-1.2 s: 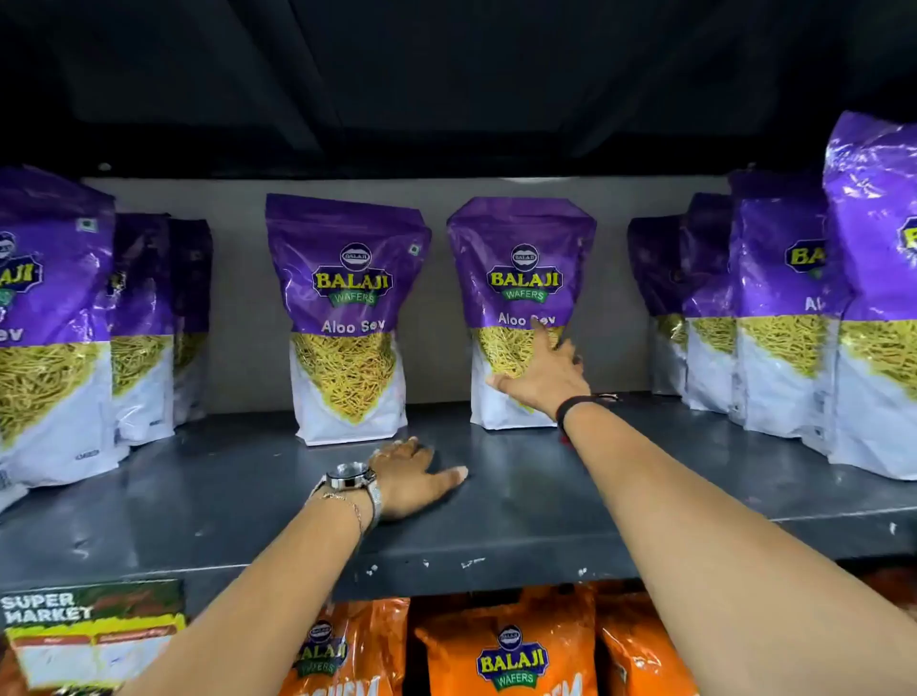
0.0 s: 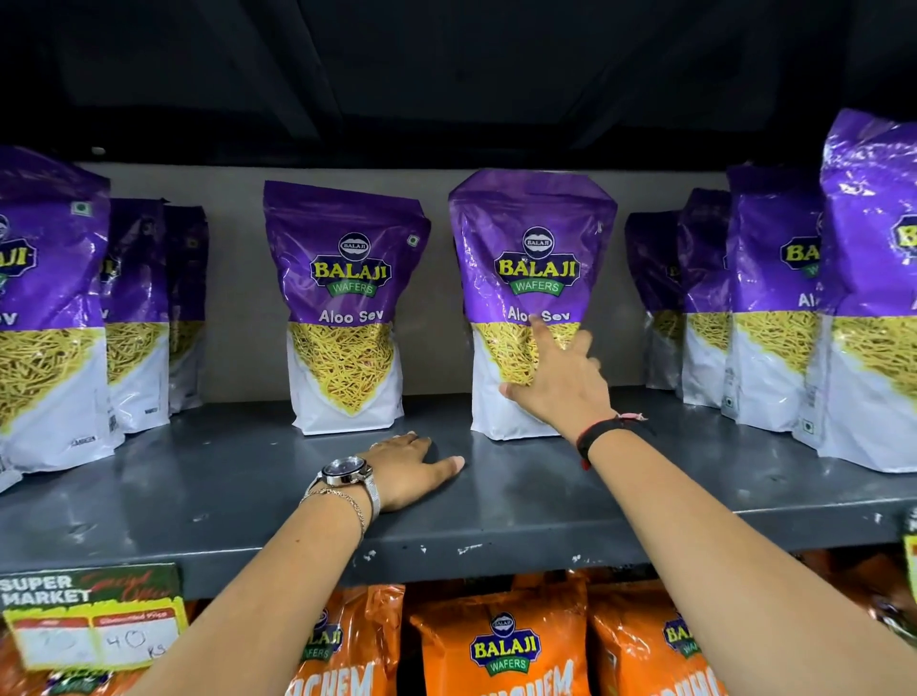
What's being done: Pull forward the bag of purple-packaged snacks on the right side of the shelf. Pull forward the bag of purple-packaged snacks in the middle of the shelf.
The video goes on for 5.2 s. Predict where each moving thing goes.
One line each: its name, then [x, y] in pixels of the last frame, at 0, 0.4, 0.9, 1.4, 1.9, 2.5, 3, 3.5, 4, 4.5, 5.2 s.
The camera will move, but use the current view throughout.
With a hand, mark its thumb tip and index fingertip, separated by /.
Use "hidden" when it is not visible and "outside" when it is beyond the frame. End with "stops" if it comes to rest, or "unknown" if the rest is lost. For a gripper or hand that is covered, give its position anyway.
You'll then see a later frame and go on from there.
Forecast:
purple Balaji Aloo Sev bag: [530, 304] [539, 304] [551, 304] [564, 305] [578, 306] stops
purple Balaji Aloo Sev bag: [345, 307] [345, 307] [345, 307] [345, 307] [345, 307] [345, 307] [345, 307] [346, 308] [338, 309] [327, 309] [311, 310]
left hand: [463, 459]/[429, 434] [464, 459]/[430, 434] [464, 458]/[430, 435] [464, 457]/[431, 439] [463, 457]/[433, 445] [401, 448]/[381, 418] [245, 462]/[235, 462] [248, 463]/[242, 459] [246, 463]/[239, 458] [248, 462]/[241, 449] [248, 463]/[244, 456]
right hand: [499, 382]/[535, 311] [504, 387]/[543, 313] [509, 398]/[554, 314] [520, 412]/[569, 313] [528, 425]/[580, 313] [496, 359]/[548, 279] [283, 364]/[335, 288] [302, 374]/[355, 307] [286, 386]/[344, 307] [269, 401]/[335, 304] [239, 414]/[320, 304]

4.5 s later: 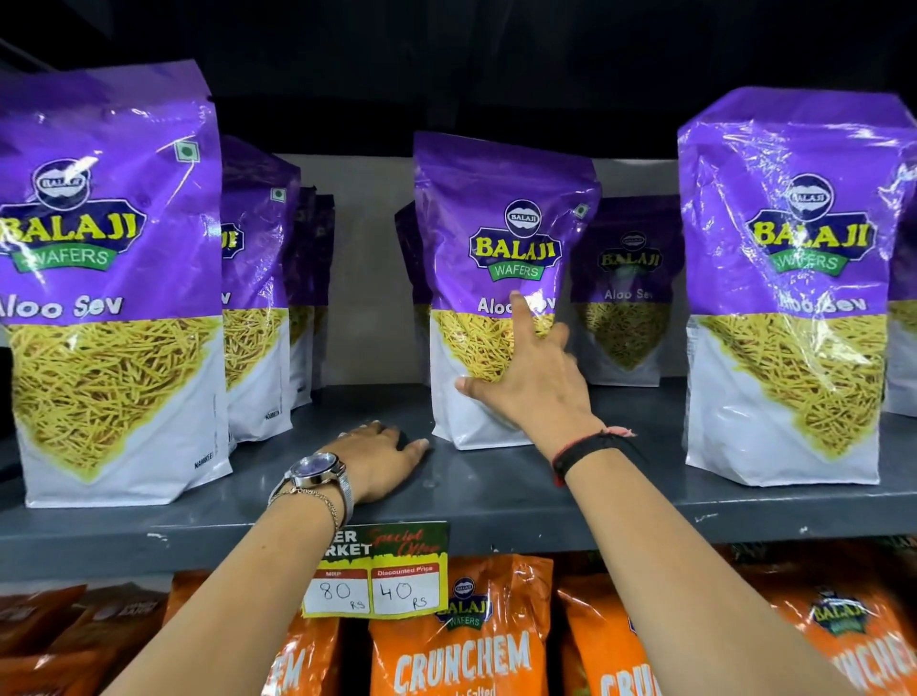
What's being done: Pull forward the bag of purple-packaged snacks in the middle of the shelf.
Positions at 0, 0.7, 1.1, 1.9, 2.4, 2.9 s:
purple Balaji Aloo Sev bag: [503, 293] [513, 292] [523, 293] [539, 296] [522, 296] [522, 295]
left hand: [427, 437]/[400, 427] [427, 439]/[403, 434] [420, 441]/[405, 438] [424, 438]/[409, 436] [417, 445]/[401, 445] [425, 441]/[404, 446]
right hand: [459, 380]/[514, 288] [458, 390]/[529, 286] [457, 402]/[538, 288] [453, 414]/[563, 268] [463, 393]/[522, 294] [462, 390]/[527, 283]

